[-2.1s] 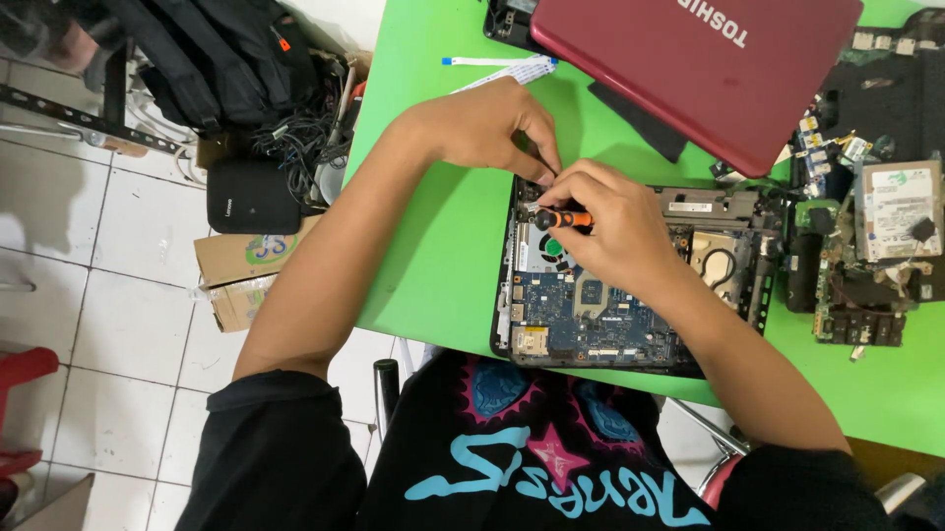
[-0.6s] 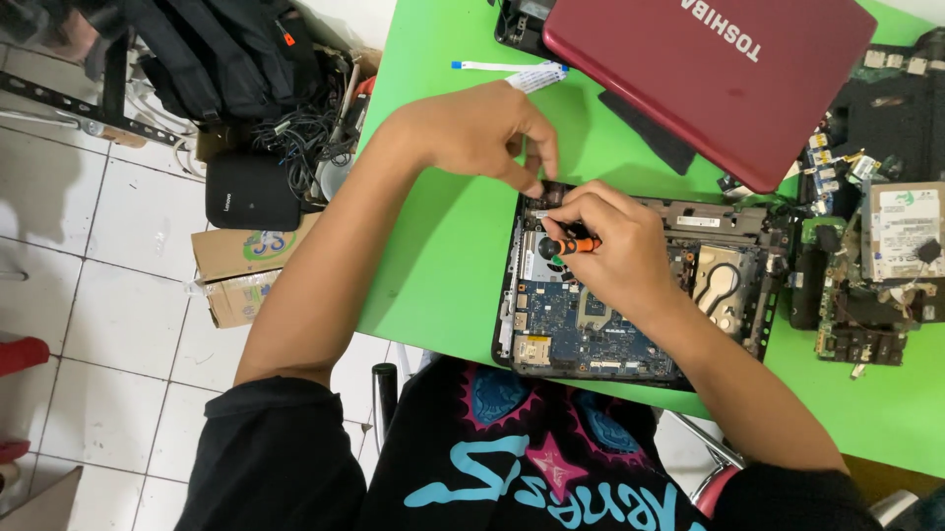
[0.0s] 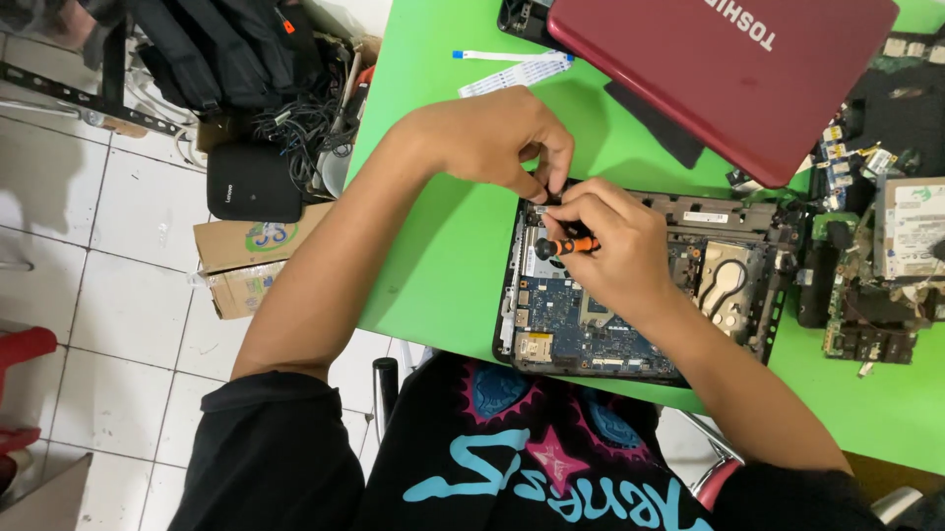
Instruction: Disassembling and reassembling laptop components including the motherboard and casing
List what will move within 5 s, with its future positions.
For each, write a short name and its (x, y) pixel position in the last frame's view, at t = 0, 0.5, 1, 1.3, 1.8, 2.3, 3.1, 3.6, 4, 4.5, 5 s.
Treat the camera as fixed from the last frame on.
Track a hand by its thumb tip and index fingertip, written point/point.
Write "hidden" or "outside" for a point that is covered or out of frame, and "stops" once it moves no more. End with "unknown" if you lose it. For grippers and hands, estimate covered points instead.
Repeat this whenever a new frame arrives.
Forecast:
orange and black screwdriver: (580, 245) (590, 238) (583, 238) (580, 237) (573, 240) (562, 237) (558, 243) (547, 252) (559, 249) (585, 229) (600, 214)
small power jack cable with white connector: (546, 205) (544, 205) (541, 210) (540, 212) (549, 201) (552, 193) (549, 193) (548, 193) (551, 192) (550, 197) (564, 196)
left hand: (534, 202)/(555, 196) (540, 200)/(557, 198) (533, 211)/(545, 203) (531, 206)/(542, 207) (560, 182)/(550, 184) (543, 180)/(555, 177) (546, 183)/(557, 179) (548, 181)/(558, 181) (547, 182)/(558, 180) (546, 184)/(555, 180) (555, 205)/(562, 192)
right hand: (546, 214)/(557, 215) (555, 218)/(555, 206) (560, 217)/(555, 204) (543, 226)/(545, 204) (549, 219)/(551, 206) (570, 213)/(553, 206) (557, 214)/(550, 207) (568, 217)/(546, 208) (564, 216)/(553, 206) (564, 225)/(553, 197) (574, 213)/(579, 188)

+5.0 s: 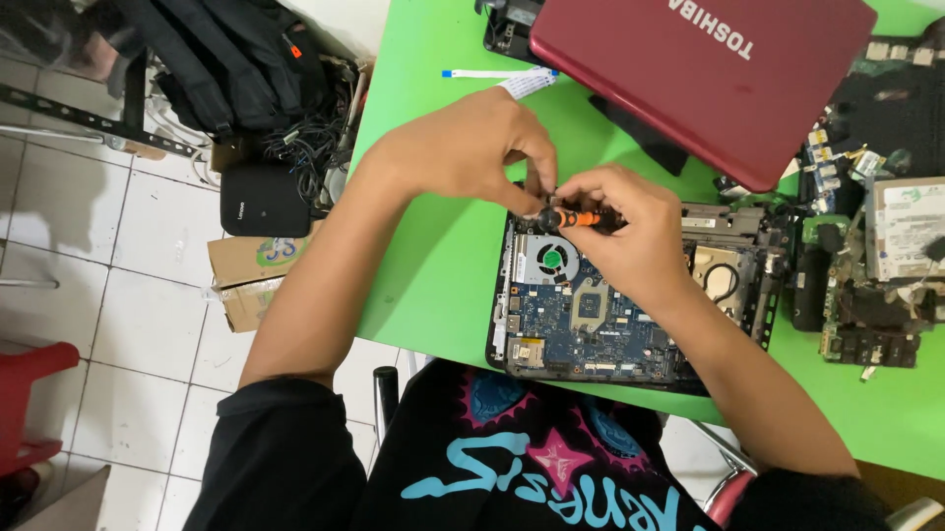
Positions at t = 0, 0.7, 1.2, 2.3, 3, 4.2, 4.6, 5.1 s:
orange and black screwdriver: (582, 218) (595, 232) (681, 256) (709, 291) stops
small power jack cable with white connector: (548, 202) (542, 215) (534, 211) (539, 209) (536, 214) stops
left hand: (539, 211)/(546, 198) (532, 226)/(530, 215) (524, 218)/(517, 211) (523, 207)/(527, 212) (521, 197)/(522, 195) stops
right hand: (560, 218)/(562, 194) (553, 223)/(551, 204) (664, 259)/(673, 236) (550, 215)/(549, 206) (545, 219)/(545, 217) stops

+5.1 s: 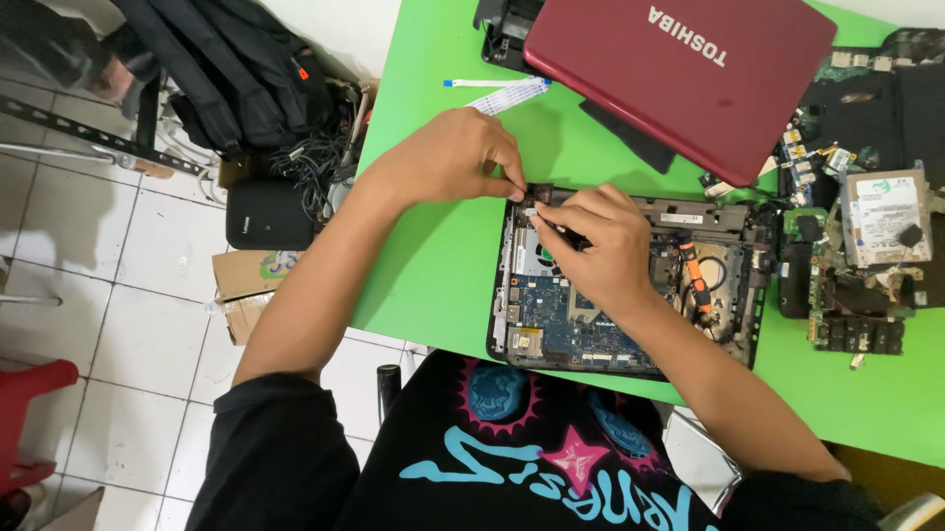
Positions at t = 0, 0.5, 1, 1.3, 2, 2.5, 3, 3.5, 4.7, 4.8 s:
small power jack cable with white connector: (527, 209) (527, 210) (526, 210) (527, 210) (555, 199) (541, 203) (531, 210) stops
left hand: (513, 193)/(522, 193) (515, 194)/(523, 193) (514, 194)/(525, 194) (514, 193)/(524, 193) (525, 203)/(524, 200) (527, 210)/(522, 198) (516, 196)/(518, 197) (519, 203)/(518, 200) stops
right hand: (537, 212)/(538, 213) (533, 211)/(538, 216) (534, 210)/(538, 216) (535, 211)/(538, 218) (564, 207)/(564, 192) (551, 211)/(552, 207) (540, 214)/(548, 221) stops

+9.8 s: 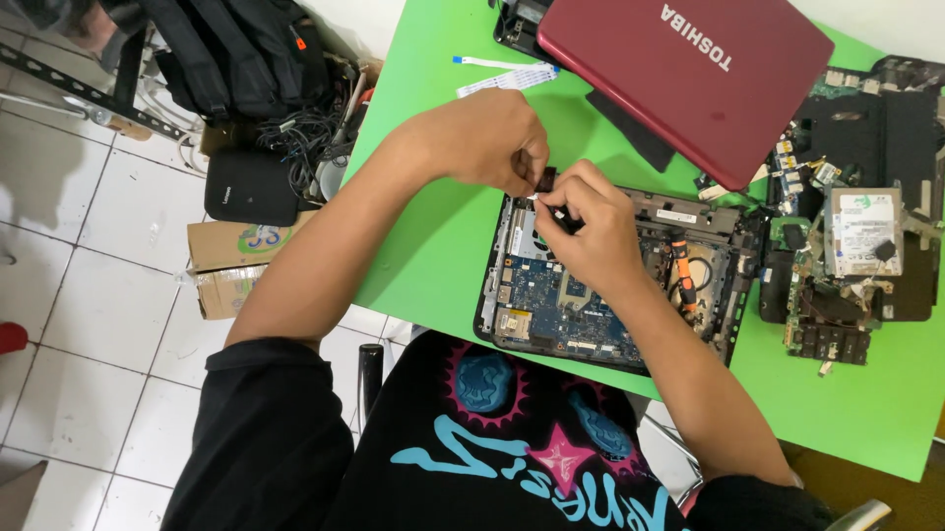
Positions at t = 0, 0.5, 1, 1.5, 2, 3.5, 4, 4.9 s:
left hand: (526, 190)/(531, 188) (518, 181)/(528, 183) (516, 188)/(526, 185) (516, 188)/(525, 185) (518, 193)/(525, 186) (518, 199)/(522, 191) (522, 198)/(524, 189) (530, 188)/(554, 183)
right hand: (538, 199)/(551, 214) (538, 200)/(551, 211) (538, 197)/(550, 208) (538, 199)/(549, 210) (544, 197)/(546, 202) (536, 198)/(536, 195) (540, 197)/(543, 198) (558, 182)/(558, 187)

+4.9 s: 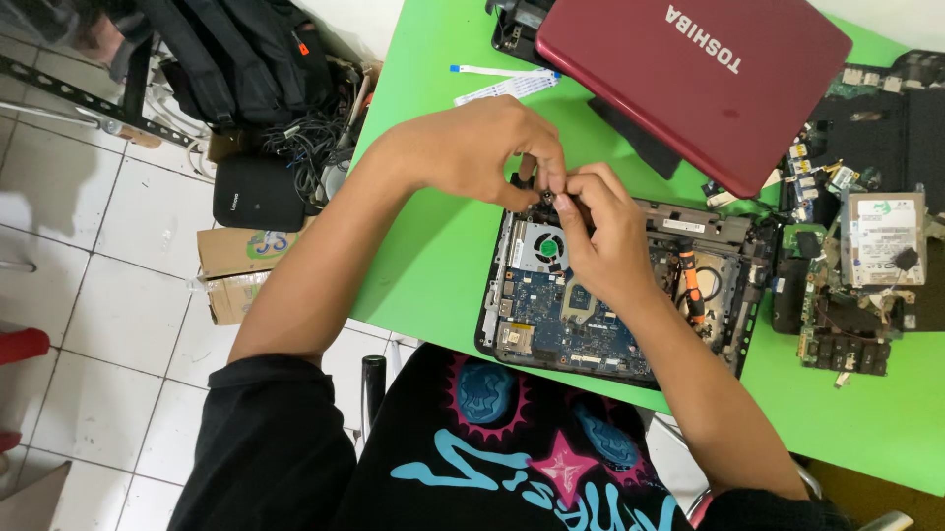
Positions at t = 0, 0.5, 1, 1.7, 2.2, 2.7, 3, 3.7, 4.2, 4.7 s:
small power jack cable with white connector: (546, 196) (545, 201) (544, 203) (538, 195) (533, 198) (529, 202) stops
left hand: (530, 202)/(553, 196) (530, 211)/(552, 196) (532, 214)/(553, 201) (525, 202)/(548, 191) (517, 203)/(546, 187) (514, 194)/(544, 179) (515, 198)/(539, 182) (513, 204)/(538, 191) stops
right hand: (558, 195)/(558, 199) (556, 198)/(560, 200) (556, 199)/(561, 203) (547, 206)/(553, 200) (537, 207)/(543, 195) (538, 207)/(540, 204) (533, 208)/(543, 206) (530, 206)/(537, 214) stops

